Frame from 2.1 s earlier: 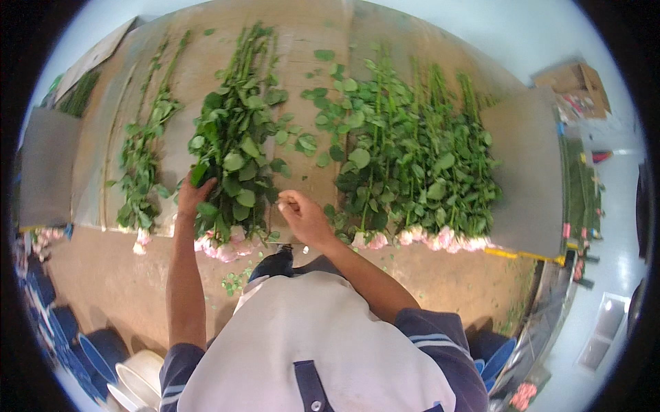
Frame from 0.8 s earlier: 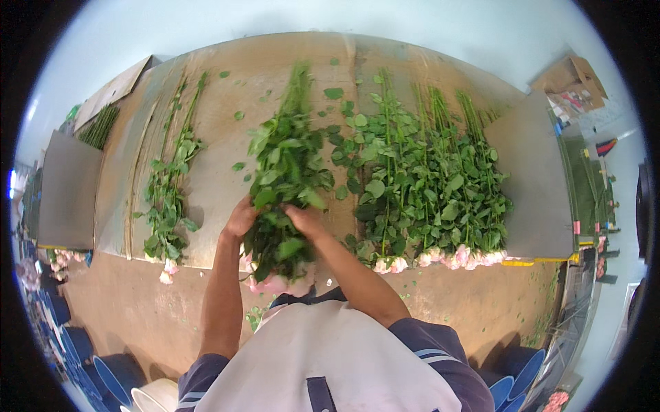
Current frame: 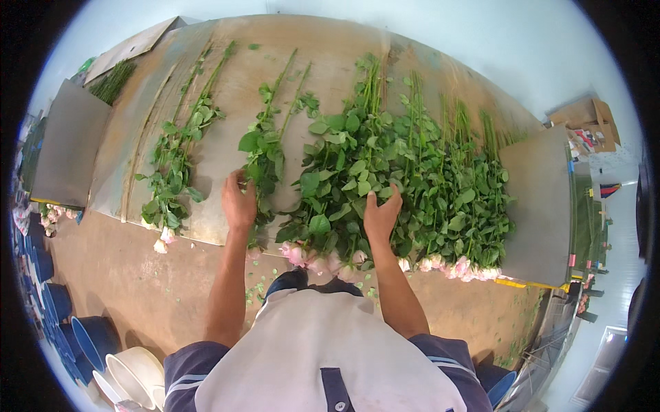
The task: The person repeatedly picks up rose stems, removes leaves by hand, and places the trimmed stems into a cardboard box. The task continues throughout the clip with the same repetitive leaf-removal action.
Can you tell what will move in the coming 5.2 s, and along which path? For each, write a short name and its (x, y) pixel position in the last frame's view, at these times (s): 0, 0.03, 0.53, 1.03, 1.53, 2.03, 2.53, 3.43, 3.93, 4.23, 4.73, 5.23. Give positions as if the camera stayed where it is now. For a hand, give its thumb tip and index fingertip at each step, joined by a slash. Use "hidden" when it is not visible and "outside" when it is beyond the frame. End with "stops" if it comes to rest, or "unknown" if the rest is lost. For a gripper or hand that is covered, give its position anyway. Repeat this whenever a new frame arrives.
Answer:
long-stemmed pale pink rose: hidden hidden hidden hidden (343, 157) (359, 151) (279, 151) (221, 151) stops
leafy pink rose stem: hidden hidden hidden hidden hidden hidden hidden (269, 159) (313, 157) (335, 163) (414, 174) (422, 183)
leafy pink rose stem: hidden hidden hidden hidden hidden hidden hidden hidden (271, 147) (271, 147) (263, 153) (254, 149)
left hand: (257, 185)/(249, 175) (261, 187)/(254, 177) (304, 205)/(309, 201) (311, 208)/(315, 207) (315, 211)/(318, 200) (307, 197)/(304, 187) (270, 191)/(276, 186) (246, 206)/(242, 200) (261, 200)/(267, 197) (265, 195)/(267, 193) (263, 201)/(260, 200) (245, 192)/(240, 185)
right hand: (367, 193)/(388, 186) (370, 194)/(392, 184) (359, 203)/(370, 190) (342, 200)/(343, 194) (328, 189)/(337, 185) (346, 186)/(350, 185) (313, 194)/(313, 185) (266, 192)/(271, 191) (311, 176)/(309, 170) (335, 176)/(337, 173) (417, 195)/(410, 188) (418, 210)/(419, 216)

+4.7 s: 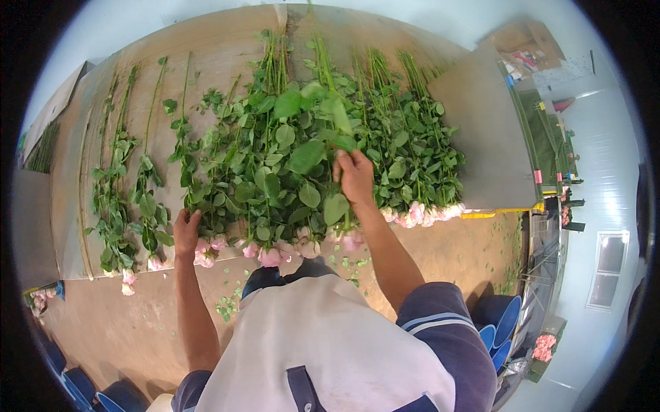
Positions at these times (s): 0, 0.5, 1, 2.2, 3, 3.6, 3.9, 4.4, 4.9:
leafy pink rose stem: (332, 134) (350, 141) (352, 140) hidden hidden hidden hidden hidden hidden
leafy pink rose stem: (186, 165) (175, 164) (174, 155) (337, 148) hidden hidden hidden hidden hidden
leafy pink rose stem: hidden hidden hidden hidden hidden (303, 143) (329, 141) stops
leafy pink rose stem: hidden hidden hidden hidden hidden (227, 157) (206, 162) (215, 164) (201, 169)
left hand: (197, 211)/(196, 211) (176, 209)/(172, 204) (166, 209)/(166, 199) (356, 201)/(351, 191) (280, 193)/(271, 182) (236, 193)/(227, 190) (224, 197)/(215, 194) (224, 211)/(206, 195) (207, 212)/(197, 202)
right hand: (341, 154)/(332, 150) (354, 169)/(357, 174) (357, 166)/(360, 173) (350, 175)/(349, 175) (346, 178)/(349, 167) (300, 164)/(301, 159) (325, 162)/(321, 162) (329, 161)/(331, 158) (335, 158)/(328, 157)

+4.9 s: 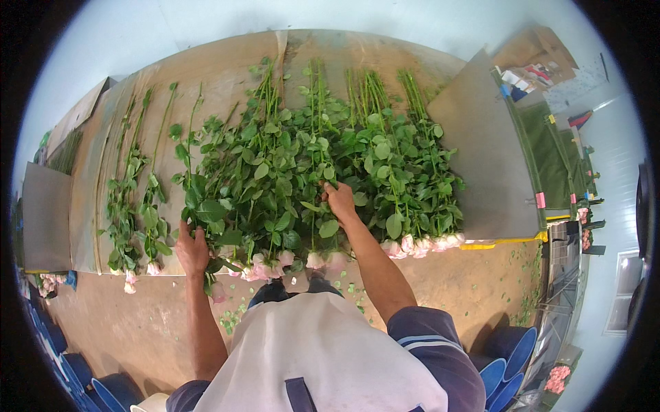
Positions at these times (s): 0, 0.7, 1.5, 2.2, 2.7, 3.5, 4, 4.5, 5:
leafy pink rose stem: (195, 191) (208, 189) hidden hidden hidden hidden hidden hidden hidden
leafy pink rose stem: hidden hidden (326, 161) (331, 162) (331, 161) (329, 162) (329, 161) (328, 159) (356, 146)
left hand: (198, 229)/(191, 220) (218, 225)/(211, 223) (246, 235)/(246, 226) (243, 246)/(243, 238) (244, 247)/(243, 238) (241, 244)/(241, 236) (237, 247)/(237, 238) (239, 247)/(239, 238) (247, 246)/(247, 237)
right hand: (326, 185)/(322, 183) (428, 182)/(435, 171) (327, 183)/(336, 175) (330, 182)/(335, 177) (332, 182)/(334, 179) (331, 183)/(339, 176) (328, 185)/(336, 176) (330, 185)/(337, 177) (363, 174)/(364, 167)

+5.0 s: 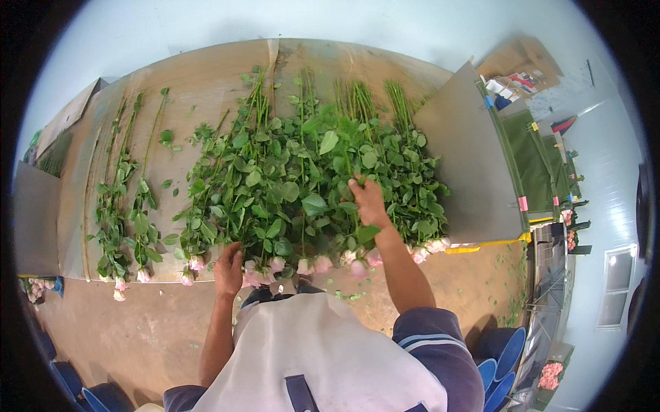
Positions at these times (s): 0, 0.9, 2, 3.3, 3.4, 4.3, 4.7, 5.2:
leafy pink rose stem: (343, 154) (383, 173) (385, 166) (374, 169) (374, 169) hidden hidden hidden
leafy pink rose stem: hidden hidden hidden hidden (275, 180) (279, 162) (296, 153) (361, 154)
leafy pink rose stem: hidden hidden hidden hidden (221, 189) (195, 193) (226, 183) (239, 186)
left hand: (238, 253)/(238, 245) (222, 251)/(221, 240) (221, 255)/(220, 244) (221, 223)/(218, 220) (229, 222)/(228, 221) (200, 218)/(204, 214) (231, 215)/(235, 210) (242, 216)/(244, 211)
right hand: (351, 182)/(352, 175) (387, 183)/(394, 178) (388, 181)/(395, 176) (275, 209)/(281, 199) (272, 208)/(283, 200) (279, 196)/(290, 183) (291, 186)/(290, 181) (375, 180)/(369, 174)

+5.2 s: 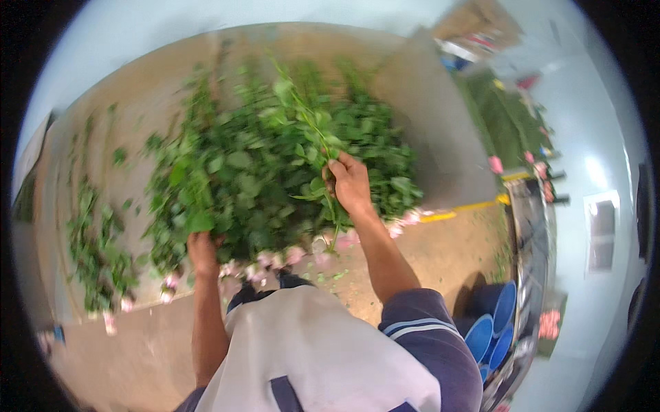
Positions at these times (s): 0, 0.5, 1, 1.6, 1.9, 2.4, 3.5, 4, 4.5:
leafy pink rose stem: (315, 134) (490, 113) hidden hidden hidden hidden hidden hidden hidden
leafy pink rose stem: (196, 191) (238, 172) (262, 173) (308, 159) hidden hidden hidden hidden hidden
leafy pink rose stem: hidden hidden hidden hidden hidden (228, 163) (219, 162) (253, 162) (259, 167)
leafy pink rose stem: hidden hidden hidden hidden hidden (218, 197) (173, 205) (227, 172) (242, 173)
left hand: (204, 221)/(206, 215) (249, 207)/(245, 198) (276, 207)/(273, 196) (320, 190)/(309, 190) (230, 209)/(223, 203) (245, 221)/(234, 216) (173, 228)/(180, 225) (236, 200)/(241, 197) (249, 202)/(248, 203)
right hand: (333, 160)/(326, 154) (501, 114)/(508, 106) (450, 202)/(446, 192) (342, 223)/(337, 209) (264, 204)/(261, 191) (233, 186)/(242, 186) (221, 192)/(223, 195) (266, 183)/(263, 183) (276, 209)/(272, 208)

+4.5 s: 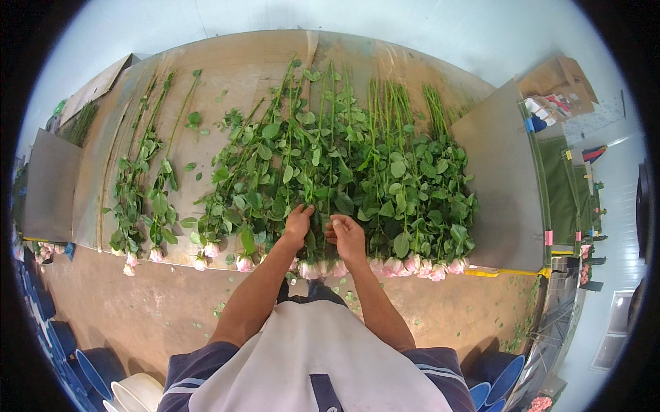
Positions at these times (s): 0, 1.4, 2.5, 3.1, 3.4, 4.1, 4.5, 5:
leafy pink rose stem: (311, 175) (332, 174) hidden hidden hidden hidden hidden hidden
left hand: (311, 205)/(308, 205) (244, 206)/(240, 198) (272, 232)/(270, 224) (285, 241)/(281, 224) (268, 233)/(264, 220) (201, 219)/(196, 216) (224, 229)/(224, 223) (230, 225)/(235, 221)
right hand: (335, 220)/(331, 218) (327, 204)/(345, 205) (290, 205)/(297, 203) (283, 209)/(291, 206) (295, 201)/(292, 203) (423, 214)/(441, 205) (249, 216)/(252, 208) (252, 203)/(259, 200)

